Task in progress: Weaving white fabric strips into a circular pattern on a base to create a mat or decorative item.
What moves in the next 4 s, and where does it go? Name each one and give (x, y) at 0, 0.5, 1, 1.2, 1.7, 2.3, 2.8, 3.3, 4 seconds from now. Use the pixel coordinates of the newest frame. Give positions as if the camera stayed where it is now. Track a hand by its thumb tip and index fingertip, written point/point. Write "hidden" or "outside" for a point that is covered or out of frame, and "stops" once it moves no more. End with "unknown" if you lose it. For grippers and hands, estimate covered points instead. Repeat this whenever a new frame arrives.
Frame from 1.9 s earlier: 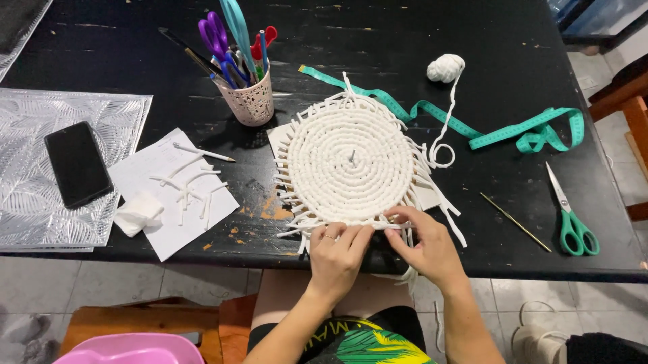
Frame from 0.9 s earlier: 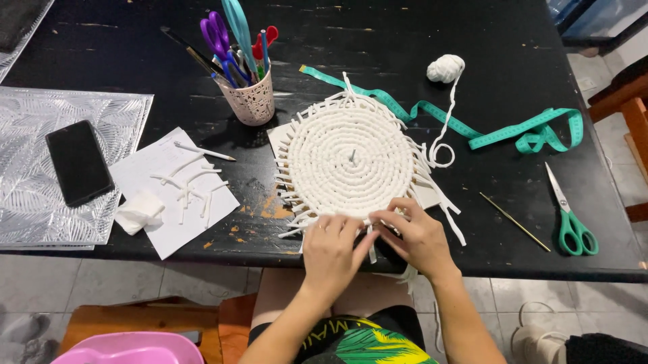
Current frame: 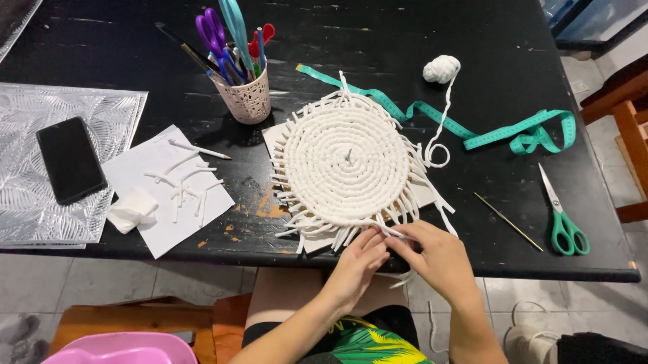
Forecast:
left hand: (388, 245)/(382, 223) (381, 226)/(370, 230) (377, 215)/(373, 216) (376, 216)/(372, 215) (379, 231)/(372, 225) (371, 227)/(369, 229) (368, 228)/(367, 231) (374, 245)/(364, 250) (378, 217)/(378, 214)
right hand: (388, 241)/(391, 234) (386, 232)/(386, 224) (385, 216)/(383, 213) (382, 225)/(381, 219) (380, 227)/(380, 229) (395, 223)/(391, 215) (387, 220)/(386, 214) (382, 218)/(384, 217) (384, 223)/(388, 211)

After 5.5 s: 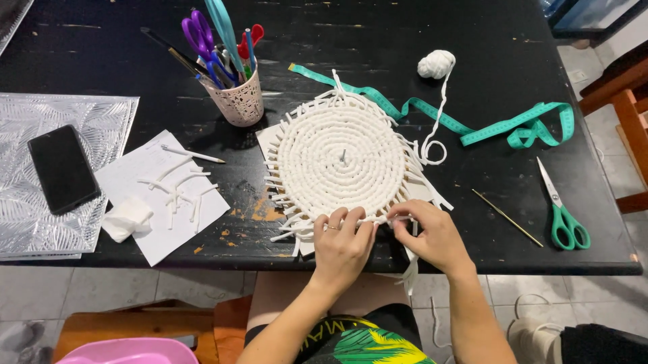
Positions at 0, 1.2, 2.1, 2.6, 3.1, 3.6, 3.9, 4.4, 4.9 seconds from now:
left hand: (374, 222)/(367, 230) (367, 226)/(350, 204) (321, 267)/(311, 247) (319, 267)/(312, 245) (318, 269)/(312, 247) (299, 261)/(294, 255) (314, 223)/(319, 197) (323, 223)/(329, 198) (280, 231)/(285, 210)
right hand: (391, 223)/(386, 214) (411, 259)/(406, 245) (344, 124)/(355, 110) (344, 119)/(347, 108) (362, 120)/(378, 118) (393, 134)/(404, 118) (377, 238)/(375, 231) (341, 318)/(343, 320) (399, 310)/(387, 292)

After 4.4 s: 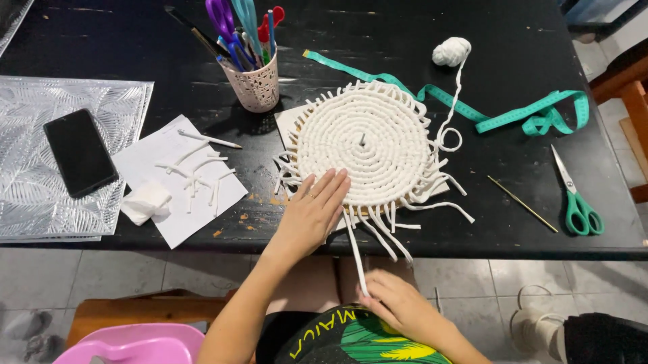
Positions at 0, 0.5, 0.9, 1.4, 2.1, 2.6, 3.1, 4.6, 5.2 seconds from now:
left hand: (343, 206)/(350, 181) (303, 213)/(307, 192) (336, 219)/(332, 180) (332, 213)/(340, 191) (370, 175)/(345, 128) (369, 169)/(345, 123) stops
right hand: (362, 298)/(364, 301) (418, 292)/(406, 274) (366, 204)/(352, 184) (351, 236)/(339, 197) (400, 211)/(418, 202) (503, 236)/(499, 238) (424, 179)/(434, 161) (414, 86)/(428, 55) (435, 72)/(429, 68)

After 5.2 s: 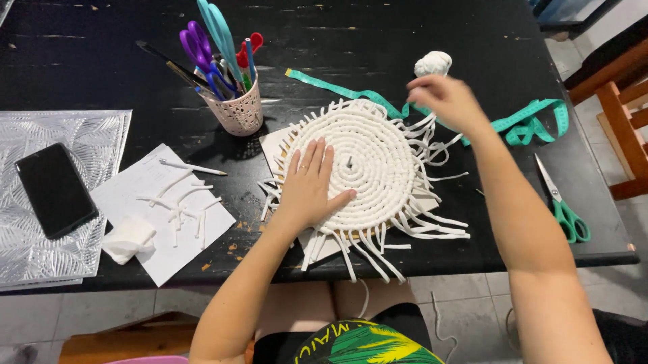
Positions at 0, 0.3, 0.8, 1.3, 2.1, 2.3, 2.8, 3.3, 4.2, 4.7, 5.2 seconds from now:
left hand: (355, 191)/(330, 146) (355, 191)/(329, 146) (355, 191)/(333, 147) (362, 200)/(348, 148) (362, 202)/(352, 151) unknown
right hand: (415, 93)/(410, 88) (371, 103)/(373, 82) (434, 89)/(428, 71) (357, 180)/(358, 140) (417, 159)/(415, 150) (457, 139)/(455, 134) (539, 146)/(526, 146) (374, 184)/(373, 146) (351, 211)/(354, 151) (397, 156)/(392, 148) (411, 131)/(415, 127)

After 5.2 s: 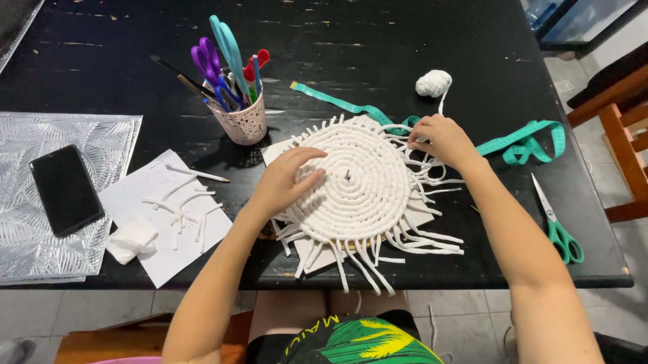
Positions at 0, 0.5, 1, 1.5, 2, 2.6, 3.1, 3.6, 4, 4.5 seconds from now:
teal measuring tape: (484, 149) (484, 149) (484, 149) (484, 149) (484, 149) (484, 149) (462, 150) (460, 155) stops
left hand: (322, 174)/(326, 155) (357, 151)/(360, 139) (377, 148)/(380, 135) (457, 97)/(464, 111) (365, 129)/(364, 133) (331, 158)/(342, 145) (324, 151)/(330, 144) (323, 140)/(323, 130) (335, 143)/(336, 134) (326, 140)/(325, 127)
right hand: (410, 146)/(415, 142) (441, 104)/(443, 100) (445, 124)/(444, 119) (471, 68)/(464, 73) (476, 127)/(474, 117) (478, 118)/(476, 112) (296, 99)/(305, 85) (315, 88)/(313, 73) (332, 136)/(325, 134) (335, 149)/(324, 138)

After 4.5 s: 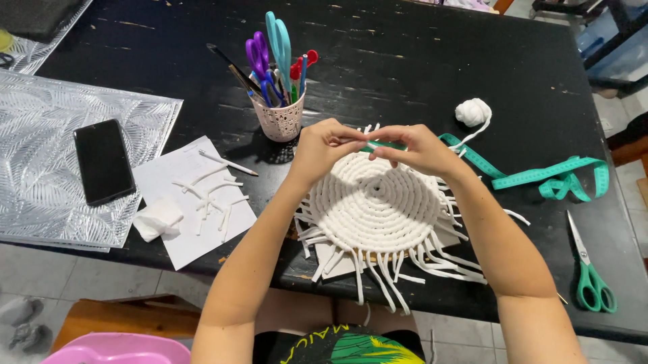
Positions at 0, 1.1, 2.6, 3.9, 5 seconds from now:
teal measuring tape: (498, 180) (518, 178) (504, 177) stops
green-handled scissors: (587, 267) (587, 267) (587, 267) (451, 215) (609, 279)
left hand: (363, 144)/(365, 131) (350, 143)/(348, 132) (403, 148)/(402, 143) (413, 142)/(412, 142) (338, 233)/(343, 234)
right hand: (372, 153)/(362, 142) (420, 144)/(415, 138) (408, 145)/(403, 126) (450, 222)/(427, 237) (608, 302)/(613, 273)

